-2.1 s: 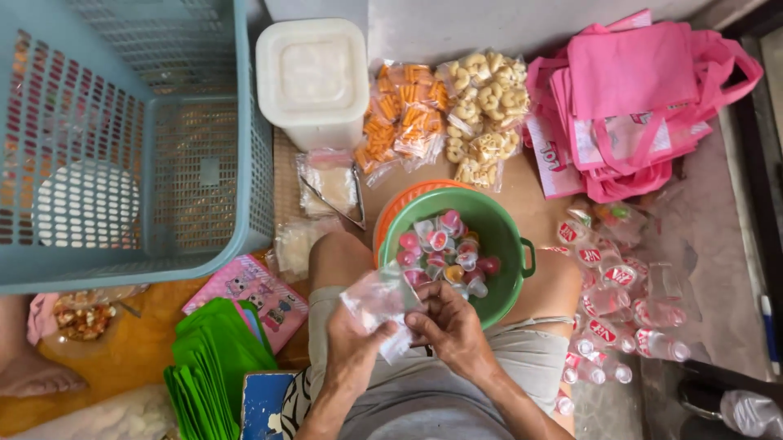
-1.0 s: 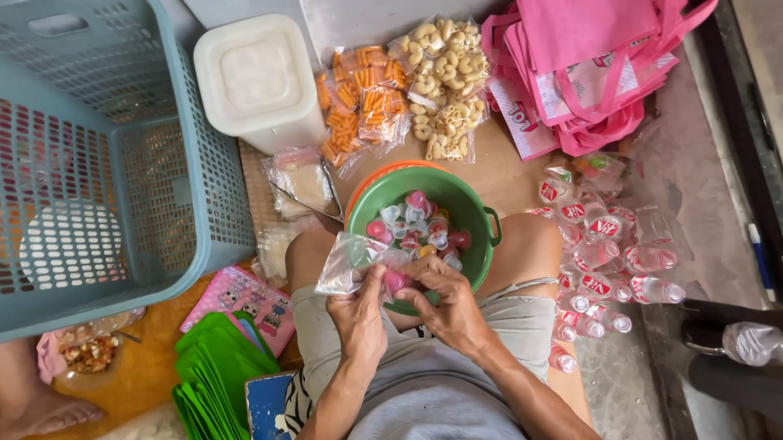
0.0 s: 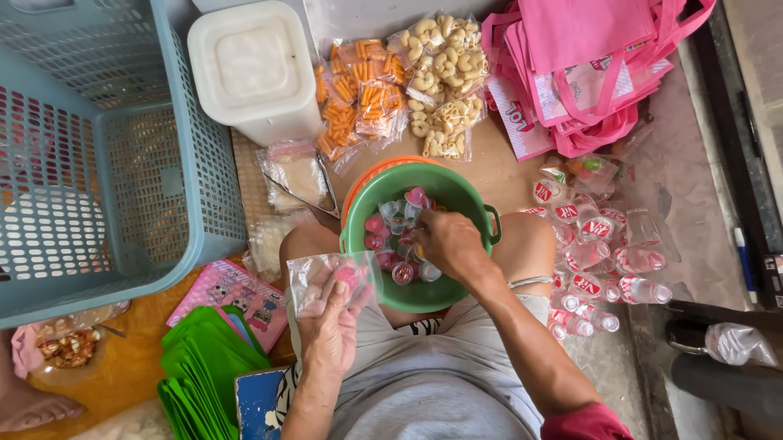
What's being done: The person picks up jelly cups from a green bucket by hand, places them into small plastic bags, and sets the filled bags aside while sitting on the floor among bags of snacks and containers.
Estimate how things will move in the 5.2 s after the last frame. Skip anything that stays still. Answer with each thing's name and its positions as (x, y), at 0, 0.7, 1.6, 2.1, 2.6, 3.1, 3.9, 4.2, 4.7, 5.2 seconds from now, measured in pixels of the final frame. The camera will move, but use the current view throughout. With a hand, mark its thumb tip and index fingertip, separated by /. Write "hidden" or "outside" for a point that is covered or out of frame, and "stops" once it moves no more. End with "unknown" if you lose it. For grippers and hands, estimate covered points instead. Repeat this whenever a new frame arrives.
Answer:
small clear plastic bag: (333, 284) (343, 271) (331, 296) (330, 287) (339, 281) (357, 279) (345, 287) (339, 285) (346, 283) (352, 281)
pink jelly cup: (346, 276) (355, 266) (338, 285) (326, 277) (338, 269) (358, 265) (341, 280) (334, 277) (341, 275) (351, 273)
pink jelly cup: hidden (397, 267) (356, 293) (346, 292) (354, 288) (372, 286) (360, 293) (355, 289) (362, 290) (367, 290)
purple jelly cup: hidden hidden hidden hidden hidden (414, 272) (361, 270) (354, 268) (363, 268) (374, 265)
orange jelly cup: (423, 247) (423, 247) (423, 247) (423, 247) (423, 247) (423, 247) hidden hidden (412, 262) (387, 283)
left hand: (344, 287)/(335, 263) (355, 272)/(344, 259) (345, 295)/(330, 277) (338, 289)/(327, 269) (346, 285)/(337, 263) (364, 281)/(354, 266) (354, 290)/(346, 274) (346, 286)/(340, 274) (353, 285)/(348, 269) (369, 284)/(357, 261)
right hand: (414, 236)/(426, 233) (398, 285)/(407, 263) (366, 293)/(367, 299) (453, 245)/(449, 248) (446, 242)/(440, 234) (410, 283)/(420, 266) (408, 254)/(398, 251) (426, 248)/(428, 244) (409, 271)/(409, 255) (398, 283)/(390, 277)

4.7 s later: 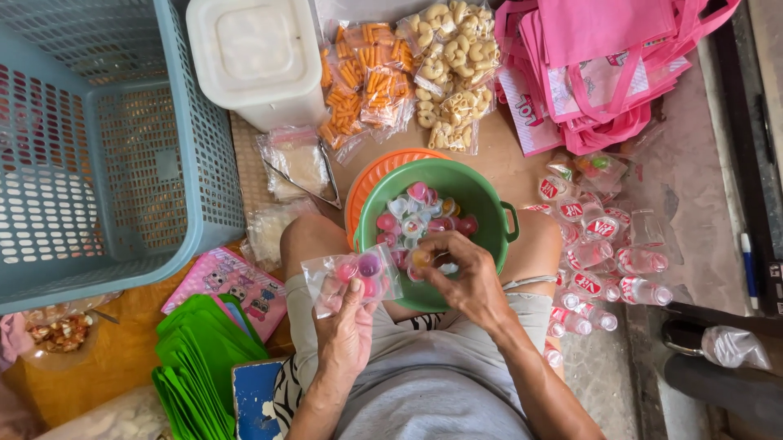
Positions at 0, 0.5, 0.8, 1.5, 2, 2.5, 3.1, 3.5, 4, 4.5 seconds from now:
small clear plastic bag: (351, 280) (359, 278) (362, 277) (368, 280) (368, 277) (365, 292) (365, 294) (371, 285) (377, 286) (393, 309)
pink jelly cup: (346, 271) (358, 269) (355, 269) (358, 273) (353, 274) (352, 288) (351, 292) (346, 288) (353, 289) hidden
pink jelly cup: (368, 287) (374, 288) (376, 284) (385, 290) (374, 289) hidden hidden hidden (372, 300) hidden
purple jelly cup: (369, 264) (381, 262) (381, 262) (384, 267) (379, 266) (379, 281) (374, 285) (372, 279) (375, 278) (382, 309)
orange jelly cup: (420, 259) (394, 281) (397, 280) (403, 281) (393, 284) (380, 301) (387, 302) (382, 297) (391, 292) (404, 313)
left hand: (359, 282)/(353, 265) (376, 282)/(364, 257) (367, 282)/(362, 268) (378, 287)/(370, 250) (372, 289)/(366, 259) (369, 309)/(358, 268) (384, 307)/(377, 264) (373, 302)/(366, 259) (370, 298)/(371, 274) (387, 319)/(393, 301)
right hand: (418, 269)/(418, 252) (407, 282)/(399, 275) (404, 292)/(398, 275) (405, 295)/(397, 264) (409, 285)/(405, 285) (397, 299)/(396, 286) (406, 286)/(384, 277) (393, 302)/(402, 302) (407, 291)/(397, 291) (416, 289)/(430, 271)

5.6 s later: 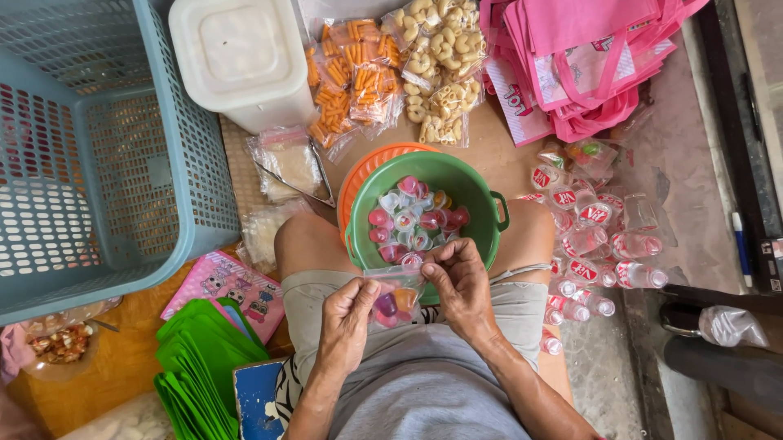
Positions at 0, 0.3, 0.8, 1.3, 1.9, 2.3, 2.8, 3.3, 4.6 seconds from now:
purple jelly cup: (385, 303) (388, 303) (391, 302) (388, 301) (389, 302) (390, 304) (394, 306) hidden (386, 325)
orange jelly cup: (405, 298) (408, 298) (410, 297) (407, 295) (407, 296) (409, 298) (412, 299) hidden (406, 325)
left hand: (374, 282)/(394, 288) (377, 281)/(398, 289) (382, 283)/(400, 287) (379, 282)/(396, 287) (380, 284)/(397, 284) (380, 287)/(398, 287) (379, 285)/(391, 304) (410, 302)/(383, 257) (365, 323)/(370, 281)
right hand: (426, 265)/(441, 259) (420, 270)/(438, 259) (415, 271)/(430, 261) (417, 268)/(435, 259) (408, 271)/(429, 261) (419, 270)/(437, 262) (422, 275)/(447, 265) (423, 294)/(453, 285) (420, 298)/(452, 291)

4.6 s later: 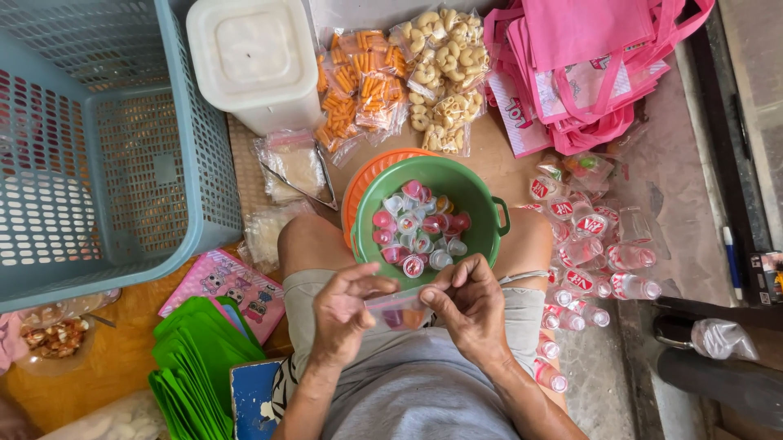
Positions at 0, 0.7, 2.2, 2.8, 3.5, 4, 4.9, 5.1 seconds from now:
small clear plastic bag: (399, 310) (401, 302) (596, 170) stops
small clear plastic bag: hidden hidden hidden hidden (279, 217) (235, 243) (388, 265) (400, 279)
orange jelly cup: (412, 318) (418, 299) hidden hidden hidden hidden hidden hidden
left hand: (373, 314)/(377, 275) (402, 273)/(402, 289) (270, 213)/(272, 208) (276, 234)/(244, 227) (264, 218)/(263, 217) (259, 246)/(235, 252) (406, 286)/(395, 279) (399, 290)/(396, 277)
right hand: (426, 292)/(457, 286) (439, 263)/(455, 252) (521, 237)/(540, 221) (493, 236)/(514, 220) (497, 244)/(509, 227) (466, 240)/(472, 231) (413, 273)/(407, 279) (416, 277)/(410, 283)

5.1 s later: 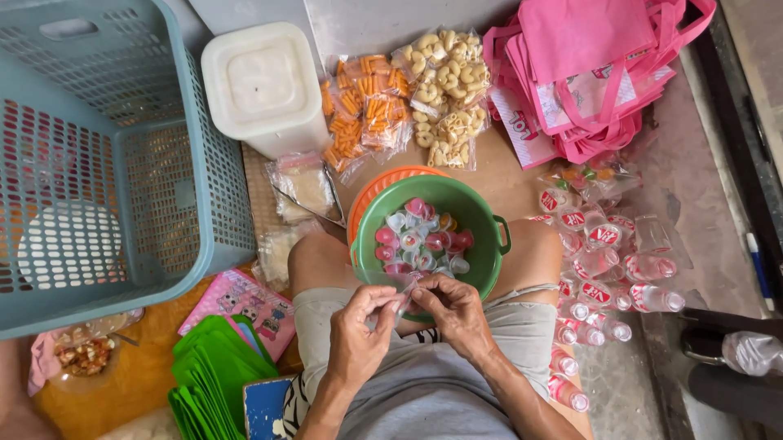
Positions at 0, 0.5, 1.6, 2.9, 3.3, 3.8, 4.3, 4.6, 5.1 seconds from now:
small clear plastic bag: (399, 297) (381, 275) (322, 280) (338, 278) (341, 276) (350, 276) (365, 277) (358, 279) (359, 276)
pink jelly cup: (416, 208) (416, 208) (416, 208) hidden (415, 215) (383, 282) (389, 279) (382, 293) (364, 292)
left hand: (398, 308)/(394, 294) (401, 308)/(383, 301) (343, 266)/(341, 258) (368, 271)/(353, 254) (363, 266)/(350, 251) (376, 268)/(367, 254) (378, 274)/(369, 256) (377, 280)/(357, 252) (376, 290)/(351, 255)
right hand: (414, 294)/(409, 300) (411, 296)/(413, 293) (402, 244)/(407, 229) (423, 221)/(420, 214) (426, 223)/(424, 227) (394, 291)/(391, 288) (396, 287)/(401, 282) (394, 287)/(386, 286) (378, 296)/(381, 300)

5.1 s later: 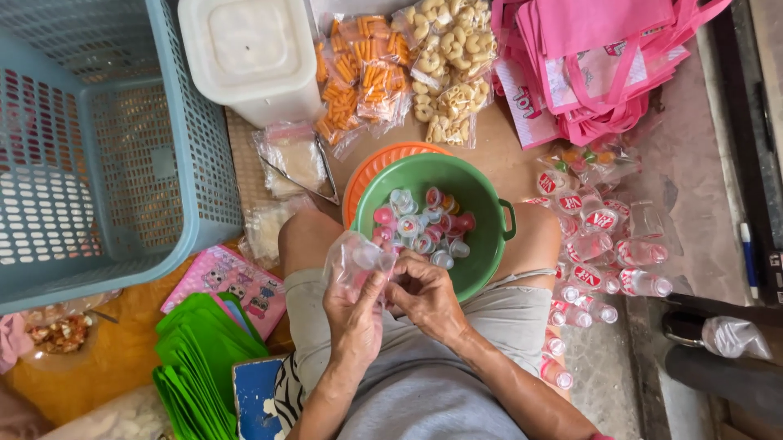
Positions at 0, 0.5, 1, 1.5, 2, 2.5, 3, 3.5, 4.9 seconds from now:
small clear plastic bag: (360, 264) (360, 268) (355, 274) (352, 274) (349, 273) (340, 272) (341, 265) (357, 267) (341, 268)
pink jelly cup: (365, 280) (364, 283) (359, 287) (351, 286) (349, 284) (336, 284) (341, 278) (360, 280) (340, 279)
white jelly cup: (365, 255) (366, 258) (339, 270) (339, 266) (333, 267) (324, 263) (323, 257) (341, 259) (316, 265)
orange jelly cup: (449, 203) (449, 203) (449, 203) (449, 203) (449, 203) (437, 225) (424, 249) (385, 269) (339, 258)
left hand: (378, 279)/(351, 241) (335, 275)/(335, 245) (355, 273)/(330, 243) (331, 274)/(336, 243) (338, 272)/(339, 244) (313, 264)/(323, 239) (322, 261)/(319, 236) (340, 263)/(335, 238) (329, 266)/(319, 241)
right hand: (380, 285)/(384, 289) (396, 285)/(371, 275) (386, 281)/(361, 277) (379, 293)/(369, 293) (382, 288)/(364, 289) (450, 213)/(444, 215) (437, 244)/(432, 242) (398, 272)/(406, 268) (445, 262)/(452, 256)

